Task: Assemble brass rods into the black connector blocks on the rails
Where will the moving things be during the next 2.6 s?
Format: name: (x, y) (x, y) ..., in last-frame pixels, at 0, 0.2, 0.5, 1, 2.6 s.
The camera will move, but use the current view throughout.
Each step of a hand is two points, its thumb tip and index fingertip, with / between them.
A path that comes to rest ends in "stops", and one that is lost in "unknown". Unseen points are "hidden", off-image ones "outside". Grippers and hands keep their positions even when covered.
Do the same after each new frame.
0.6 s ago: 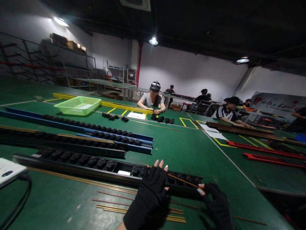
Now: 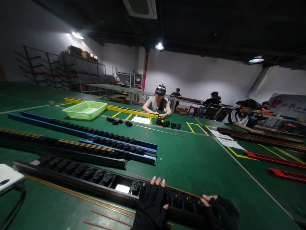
thin copper-colored rod: (184, 192) (184, 194) (183, 192) (182, 193) (175, 190)
right hand: (206, 204)/(202, 202) (207, 205)/(198, 202) (203, 201)/(200, 197) (201, 199)/(199, 195) (220, 200)/(223, 197)

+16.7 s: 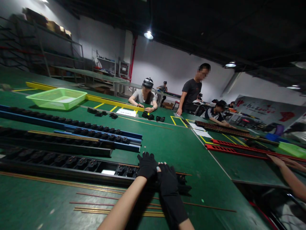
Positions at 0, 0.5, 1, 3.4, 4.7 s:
bunch of short brass rods: (125, 212) (125, 212) (125, 212) (125, 212) (157, 213)
left hand: (157, 162)/(152, 156) (154, 160)/(152, 153) (151, 176)/(153, 165) (125, 210)/(126, 195) (141, 210)/(147, 206)
right hand: (162, 168)/(159, 164) (160, 171)/(160, 163) (160, 172)/(161, 163) outside/(140, 210) unknown

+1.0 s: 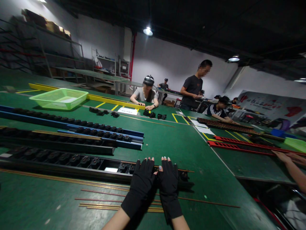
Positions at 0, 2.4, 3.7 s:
bunch of short brass rods: (120, 206) (120, 206) (159, 209)
left hand: (153, 173)/(155, 162) (128, 206)/(129, 191) (144, 206)/(149, 202)
right hand: (162, 168)/(163, 160) (139, 225)/(143, 206) unknown

